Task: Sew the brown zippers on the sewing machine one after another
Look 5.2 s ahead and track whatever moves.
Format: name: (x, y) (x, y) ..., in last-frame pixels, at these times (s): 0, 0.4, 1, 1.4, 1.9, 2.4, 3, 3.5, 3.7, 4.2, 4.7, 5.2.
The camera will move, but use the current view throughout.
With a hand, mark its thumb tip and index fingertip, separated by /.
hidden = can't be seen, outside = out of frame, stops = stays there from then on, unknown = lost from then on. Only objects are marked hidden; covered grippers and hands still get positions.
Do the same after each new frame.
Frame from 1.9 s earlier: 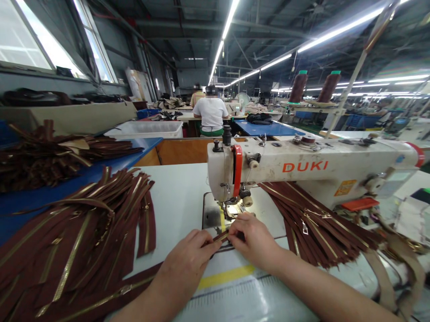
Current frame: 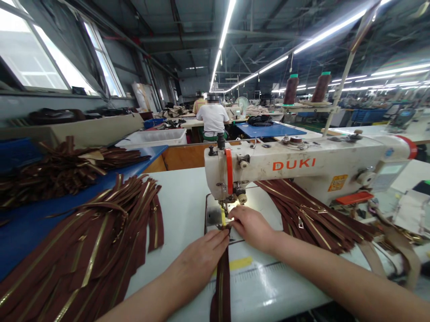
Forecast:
brown zipper with gold teeth: (221, 291) (227, 285) (230, 283) (230, 279) (230, 280) (230, 281) (237, 285) (241, 285) (241, 284) (237, 278) (234, 273) (234, 274)
left hand: (211, 251)/(230, 241) (219, 238)/(231, 230) (223, 230)/(232, 222) (223, 229)/(231, 221) (221, 231)/(231, 227) (222, 231)/(232, 226) (231, 298)/(246, 286) (236, 284)/(251, 273) (236, 287)/(253, 278) (233, 278)/(247, 275) (227, 257)/(238, 255) (227, 258)/(239, 254)
right hand: (233, 222)/(229, 224) (232, 236)/(231, 239) (234, 234)/(234, 238) (233, 233)/(233, 235) (233, 233)/(231, 234) (233, 231)/(230, 231) (243, 260)/(239, 267) (243, 257)/(240, 270) (242, 258)/(237, 268) (240, 267)/(236, 265) (244, 264)/(239, 261) (243, 271)/(241, 268)

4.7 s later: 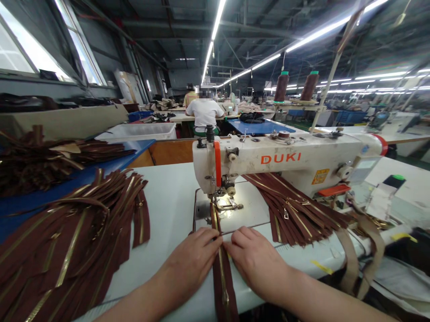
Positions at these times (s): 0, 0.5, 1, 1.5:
brown zipper with gold teeth: (222, 264) (222, 265) (223, 263) (219, 247)
left hand: (215, 249)/(226, 247) (214, 249)/(226, 246) (214, 251)/(226, 247) (214, 234)/(223, 231)
right hand: (232, 255)/(227, 253) (230, 261)/(228, 259) (233, 264)/(229, 260) (227, 245)/(226, 243)

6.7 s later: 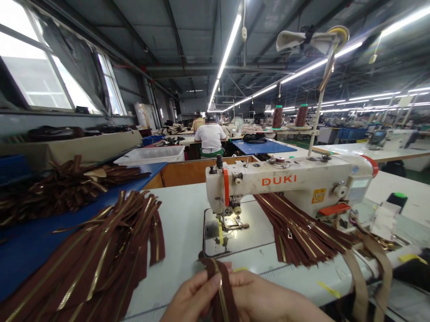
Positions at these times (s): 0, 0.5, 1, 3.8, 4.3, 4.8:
brown zipper with gold teeth: (220, 284) (216, 254) (216, 243) (222, 234) stops
right hand: (217, 290)/(212, 311) (215, 257)/(221, 273) (222, 253)/(225, 259) (221, 217)/(219, 218) unknown

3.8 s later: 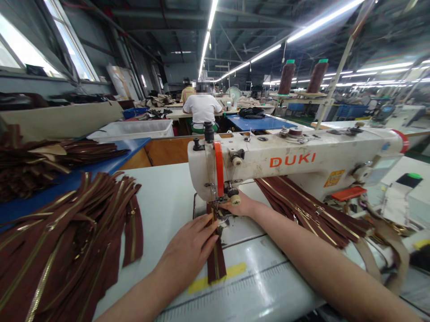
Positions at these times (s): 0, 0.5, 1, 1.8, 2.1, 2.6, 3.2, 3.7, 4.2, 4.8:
left hand: (215, 234)/(220, 223) (219, 234)/(222, 222) (218, 232)/(221, 220) (216, 234)/(221, 222) (217, 236)/(221, 224) (217, 237)/(221, 225) (222, 282)/(229, 263) (219, 282)/(232, 271) (211, 287)/(230, 273) (218, 286)/(232, 270)

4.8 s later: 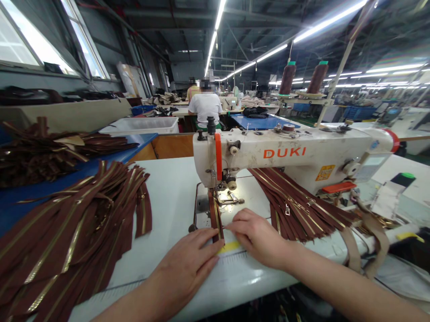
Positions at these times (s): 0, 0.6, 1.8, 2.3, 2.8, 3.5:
brown zipper with gold teeth: (214, 208) (214, 208) (213, 196) (212, 195) (209, 193) (200, 211)
left hand: (215, 256)/(227, 245) (213, 257)/(226, 246) (217, 227)/(218, 211) (211, 214)/(214, 205) (210, 205)/(214, 200) (195, 231)/(210, 228)
right hand: (233, 232)/(224, 237) (223, 227)/(221, 232) (220, 212)/(221, 213) (221, 211)/(222, 213) (222, 210)/(224, 215) (223, 225)/(220, 229)

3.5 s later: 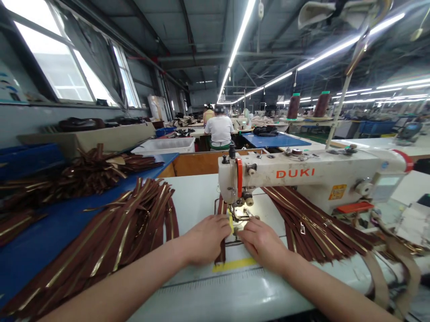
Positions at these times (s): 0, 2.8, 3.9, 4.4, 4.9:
brown zipper with gold teeth: hidden (49, 258) (39, 269) (40, 240) (75, 227)
left hand: (218, 242)/(230, 240) (66, 206)/(76, 207) (79, 237)/(89, 232) (82, 203)/(64, 216) (131, 191)/(120, 201)
right hand: (242, 237)/(239, 242) (230, 232)/(227, 240) stops

